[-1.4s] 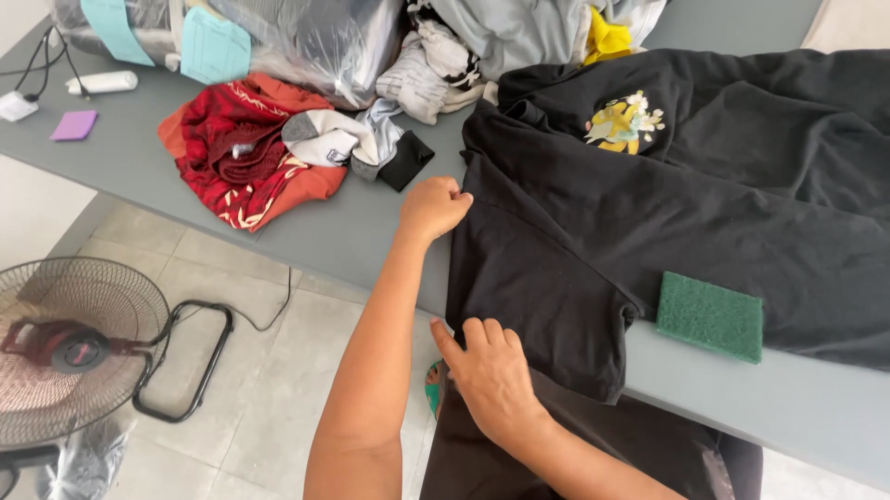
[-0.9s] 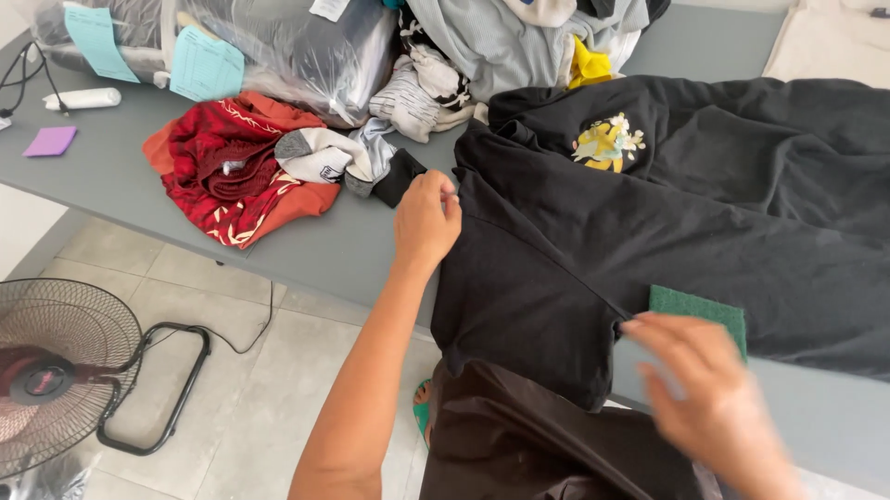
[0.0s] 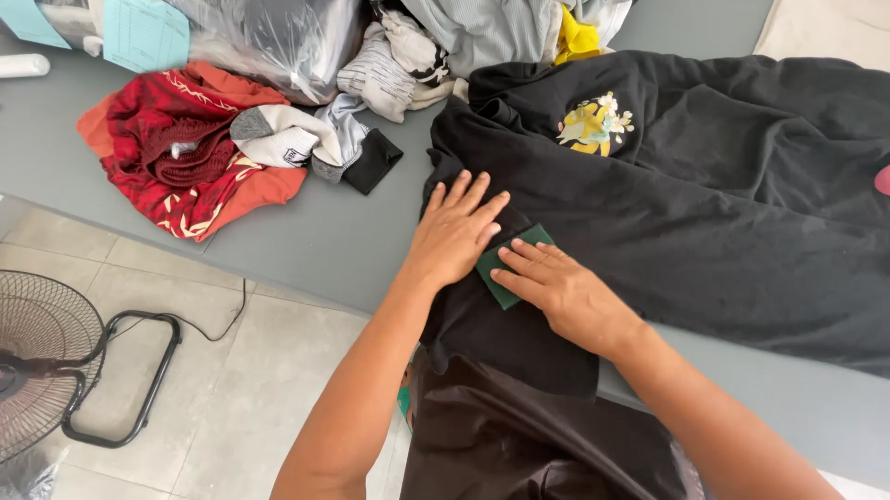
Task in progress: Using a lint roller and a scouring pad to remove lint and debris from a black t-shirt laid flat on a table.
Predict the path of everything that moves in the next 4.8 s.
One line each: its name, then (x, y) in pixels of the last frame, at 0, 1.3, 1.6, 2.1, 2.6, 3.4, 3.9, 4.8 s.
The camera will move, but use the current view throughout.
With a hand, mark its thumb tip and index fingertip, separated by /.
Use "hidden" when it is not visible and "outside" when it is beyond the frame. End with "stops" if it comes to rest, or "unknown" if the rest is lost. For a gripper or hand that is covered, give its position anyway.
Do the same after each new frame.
green scouring pad: (517, 267) (785, 415) (505, 306) (561, 395) (531, 337) (780, 377) outside outside
black t-shirt with floral print: (681, 215) (681, 215) (681, 215) (681, 215) (681, 215) (681, 215) (681, 215) (694, 239)
left hand: (495, 226)/(506, 197) (508, 222)/(509, 186) (511, 218)/(511, 179) (505, 215)/(506, 175) (501, 214)/(503, 174) (611, 291)/(625, 250) (605, 304)/(566, 248) (391, 278)/(379, 280)
right hand: (530, 284)/(502, 274) (824, 448)/(758, 413) (541, 329)/(487, 315) (577, 448)/(536, 408) (533, 372)/(503, 346) (823, 433)/(742, 376) outside outside

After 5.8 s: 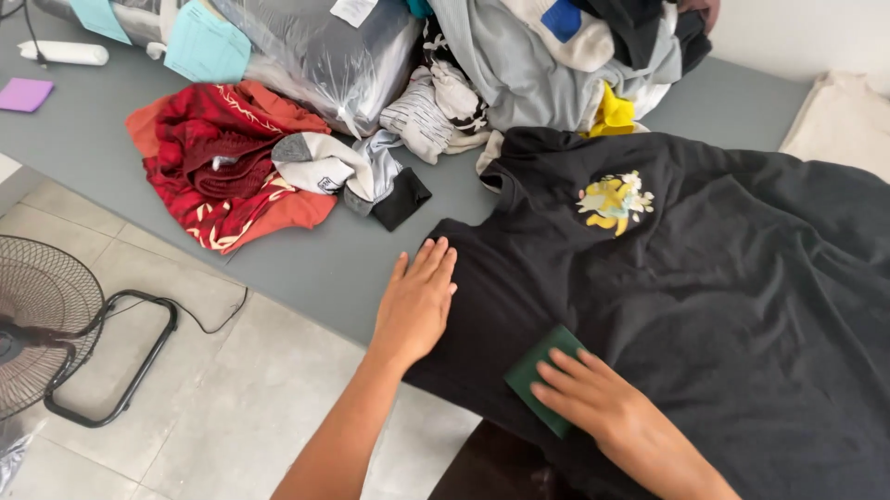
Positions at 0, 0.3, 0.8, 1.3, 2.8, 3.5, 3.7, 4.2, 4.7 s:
green scouring pad: (553, 379) (575, 304) (524, 147) (587, 212) (669, 372) (636, 430) (744, 492) (582, 370) (618, 427)
left hand: (450, 283)/(452, 249) (452, 279)/(422, 271) (454, 281)/(437, 262) (453, 282)/(431, 264) (565, 256)/(536, 213) (559, 226)/(539, 186) (558, 227)/(538, 187) (539, 221)/(538, 186) (499, 309)/(461, 269)
right hand: (588, 402)/(535, 386) (604, 346)/(559, 316) (537, 174)/(510, 168) (606, 240)/(575, 229) (689, 398)/(656, 383) (657, 464)/(618, 446) outside/(728, 491) (587, 386)/(560, 371) (642, 444)/(594, 425)

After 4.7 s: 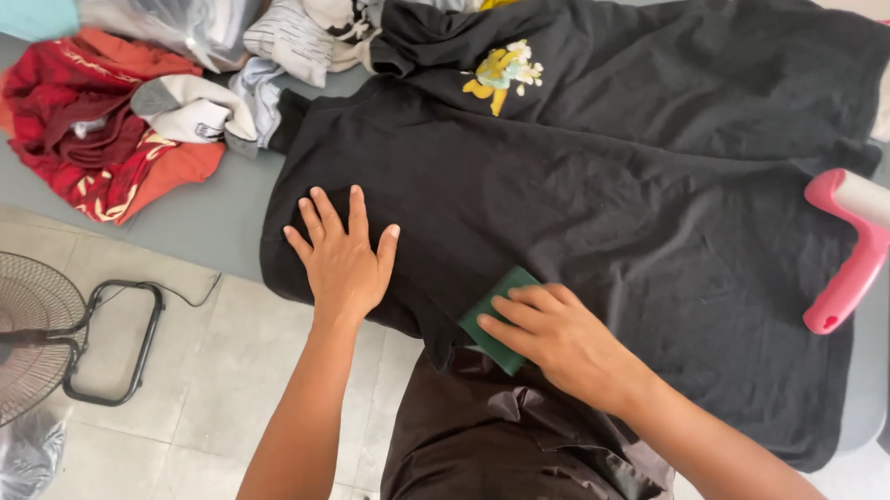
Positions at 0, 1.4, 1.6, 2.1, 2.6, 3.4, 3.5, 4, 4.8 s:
green scouring pad: (508, 319) outside outside outside outside (718, 293) (786, 304) (593, 274) (685, 199)
pink lint roller: (862, 233) (835, 228) (827, 228) outside stops
left hand: (393, 227)/(352, 193) (872, 294)/(861, 212) (885, 277)/outside outside (524, 179)/(520, 140) (515, 175)/(509, 130) (515, 173)/(509, 127) (523, 173)/(507, 126) (525, 173)/(508, 126)
right hand: (530, 330)/(485, 321) outside outside outside unknown

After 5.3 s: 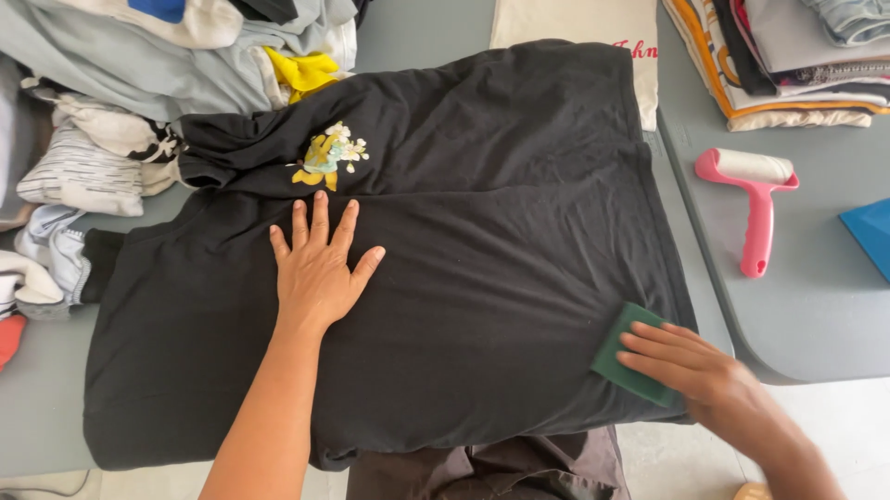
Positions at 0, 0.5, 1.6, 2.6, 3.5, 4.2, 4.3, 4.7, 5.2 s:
green scouring pad: (640, 354) (594, 290) (597, 306) (552, 335) (595, 342) (602, 365) (571, 340) (686, 412) (611, 341)
left hand: (379, 247)/(352, 201) (524, 273)/(512, 224) (535, 316)/(527, 263) (522, 252)/(516, 203) (520, 250)/(516, 200) (575, 289)/(576, 235) (565, 280)/(564, 227) stops
right hand: (699, 374)/(622, 356) (644, 310)/(595, 293) (628, 328)/(584, 313) (576, 366)/(534, 344) (640, 358)/(581, 344) (624, 389)/(591, 369) (594, 369)/(559, 349) (730, 418)/(667, 408) (657, 360)/(601, 346)

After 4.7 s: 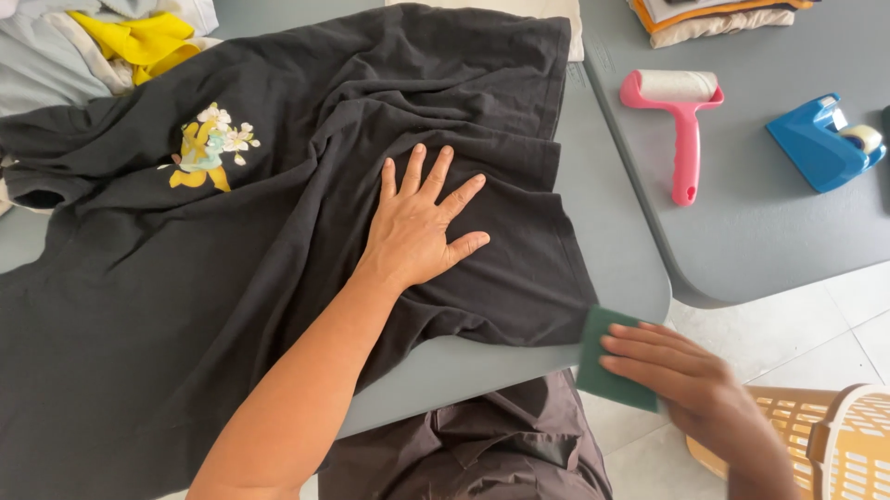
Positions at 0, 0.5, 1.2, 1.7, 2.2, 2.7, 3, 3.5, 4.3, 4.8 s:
green scouring pad: (622, 358) (546, 296) (701, 329) (657, 249) (657, 265) (539, 280) (657, 321) (488, 229) (524, 238) (534, 267)
black t-shirt with floral print: (299, 243) (299, 243) (317, 244) (323, 253) (329, 267) (313, 260) stops
left hand: (486, 236)/(481, 177) (486, 237)/(481, 178) (536, 411)/(571, 370) (508, 398)/(556, 384) outside/(571, 481) (477, 262)/(477, 214) (474, 264)/(463, 208) (491, 310)/(426, 204) (491, 313)/(420, 200) (491, 305)/(420, 196)
right hand: (664, 357)/(602, 358) (593, 307)/(536, 303) (734, 345)/(704, 323) (691, 267)/(656, 244) (686, 276)/(655, 257) (559, 312)/(521, 296) (692, 331)/(641, 327) (505, 250)/(474, 243) (536, 261)/(509, 245) (564, 293)/(520, 282)

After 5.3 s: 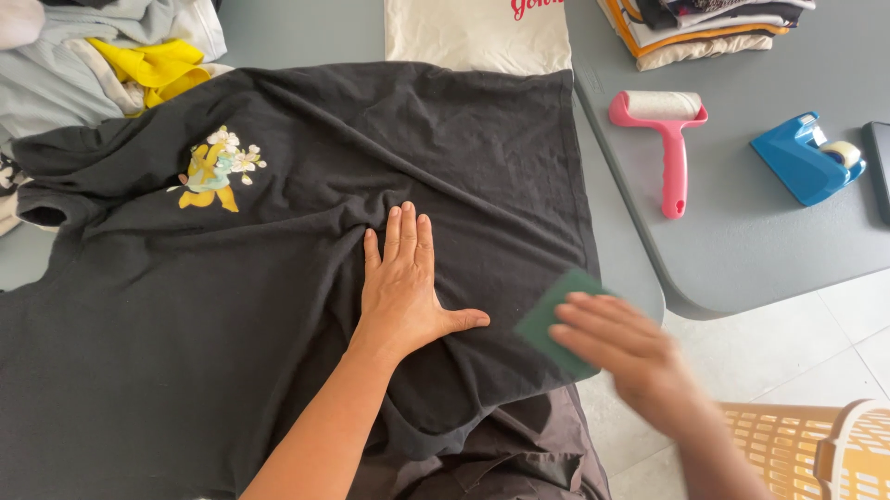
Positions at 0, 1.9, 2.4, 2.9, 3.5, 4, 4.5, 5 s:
green scouring pad: (569, 324) (604, 339) (449, 320) (155, 346) (420, 365) (305, 262) (344, 224) (428, 205)
black t-shirt with floral print: (313, 278) (391, 287) (391, 302) (374, 297) (359, 299) (334, 306) stops
left hand: (490, 319)/(422, 215) (210, 429)/(138, 396) (91, 332)/(89, 294) (86, 326)/(80, 336) (84, 326)/(67, 358) (258, 262)/(243, 224) (262, 262)/(245, 219) (264, 259)/(244, 213)
right hand: (614, 336)/(562, 330) (606, 359)/(605, 350) (444, 349)/(400, 334) (181, 353)/(154, 361) (478, 348)/(407, 379) (337, 263)/(300, 270) (385, 220)/(341, 227) (477, 226)/(416, 208)

